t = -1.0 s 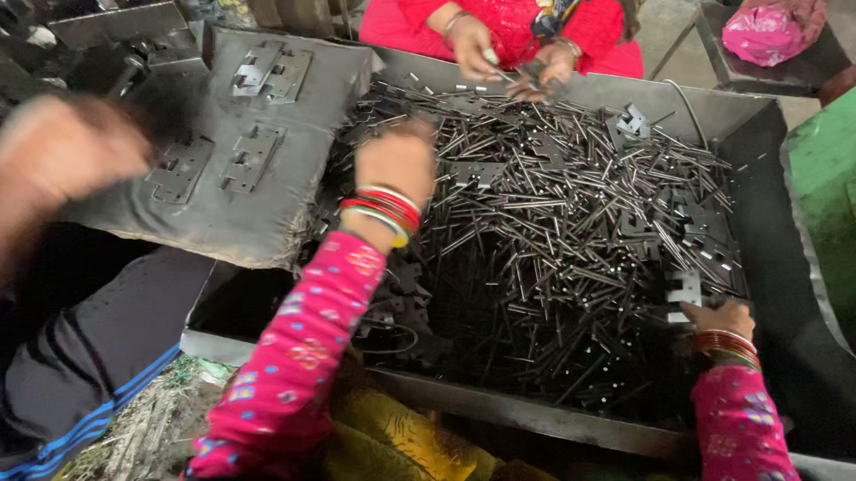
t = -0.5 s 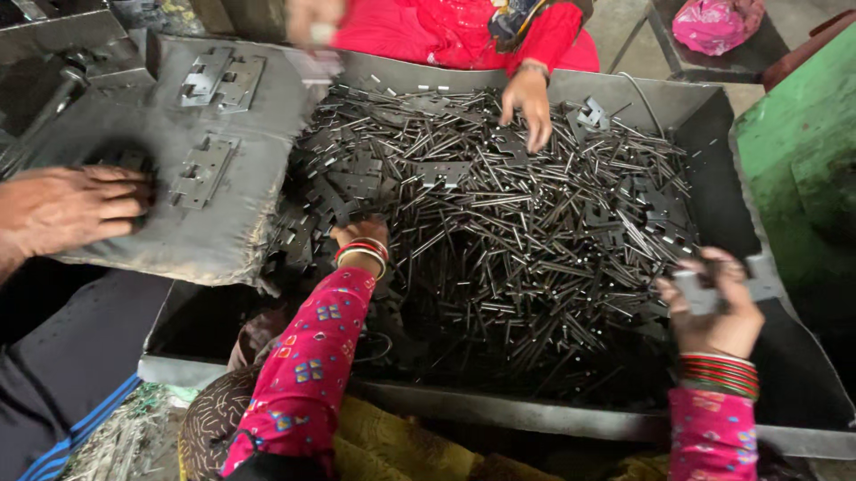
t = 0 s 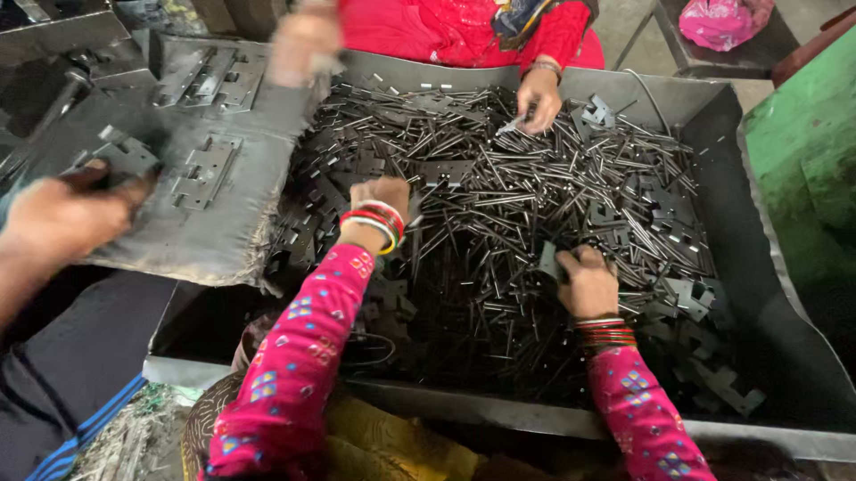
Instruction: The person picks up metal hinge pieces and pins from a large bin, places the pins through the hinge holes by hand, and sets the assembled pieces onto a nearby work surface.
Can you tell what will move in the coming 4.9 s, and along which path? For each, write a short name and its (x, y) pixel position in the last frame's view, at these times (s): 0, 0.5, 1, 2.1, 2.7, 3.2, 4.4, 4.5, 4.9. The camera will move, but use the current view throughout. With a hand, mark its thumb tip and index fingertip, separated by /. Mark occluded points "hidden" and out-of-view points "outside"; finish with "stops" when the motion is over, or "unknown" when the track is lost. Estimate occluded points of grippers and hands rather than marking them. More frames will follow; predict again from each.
notched steel hinge leaf: (554, 262) (622, 298) (517, 259) (218, 172) stops
notched steel hinge leaf: (405, 204) (492, 225) (517, 244) (197, 170) stops
notched steel hinge leaf: hidden hidden hidden (517, 284) (489, 221) (158, 135) (134, 188) stops
notched steel hinge leaf: hidden hidden hidden (696, 290) (497, 215) (173, 136) (152, 189) stops
notched steel hinge leaf: hidden hidden hidden hidden hidden hidden (681, 311) (712, 325) (596, 325)
notched steel hinge leaf: hidden hidden hidden hidden hidden hidden (443, 249) (441, 236) (524, 276)
thin steel pin: hidden hidden hidden hidden hidden hidden (643, 311) (645, 327) (557, 308)
left hand: (412, 213)/(395, 208) (501, 208)/(504, 209) (511, 270)/(513, 248) (491, 292)/(504, 277) (457, 240)/(471, 210) (158, 149)/(154, 136) (434, 237)/(426, 230) (439, 210)/(439, 200) (533, 276)/(518, 275)
right hand: (563, 282)/(560, 260) (620, 275)/(607, 269) (597, 290)/(611, 285) (742, 296)/(749, 288) (645, 308)/(634, 301) (579, 331)/(597, 322) (637, 318)/(644, 316) (683, 306)/(679, 311) (587, 316)/(569, 300)

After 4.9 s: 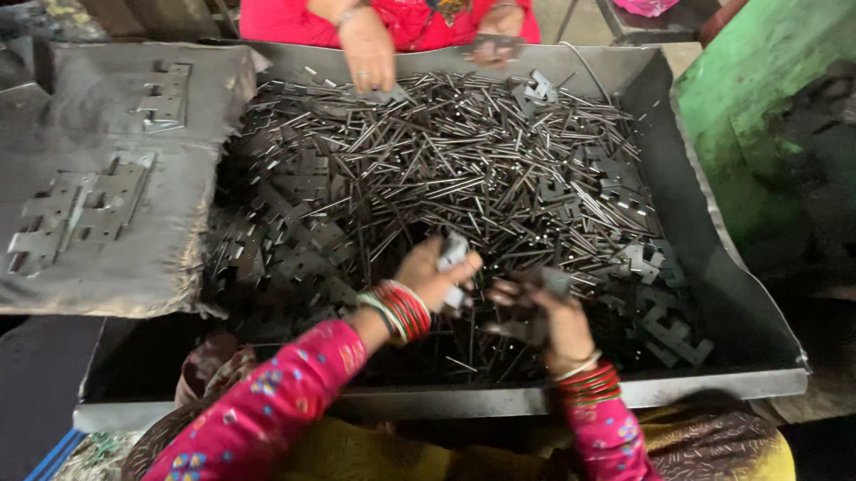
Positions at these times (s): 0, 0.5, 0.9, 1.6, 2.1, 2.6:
notched steel hinge leaf: (535, 302) (473, 277) (299, 161) (8, 233) stops
notched steel hinge leaf: (453, 265) (460, 269) (284, 160) outside stops
thin steel pin: (506, 287) (457, 278) hidden hidden hidden hidden
notched steel hinge leaf: hidden hidden hidden (608, 302) (699, 289) (540, 281)
notched steel hinge leaf: hidden hidden hidden hidden (324, 262) (377, 274)
left hand: (476, 259)/(464, 259) (442, 269)/(439, 246) (335, 180)/(336, 161) (366, 207)/(343, 194) (373, 293)/(372, 282) (381, 287)/(376, 272)
right hand: (534, 291)/(517, 277) (563, 281)/(579, 270) (612, 301)/(613, 293) (615, 329)/(612, 313) (783, 291)/(709, 272) (522, 284)/(512, 283)

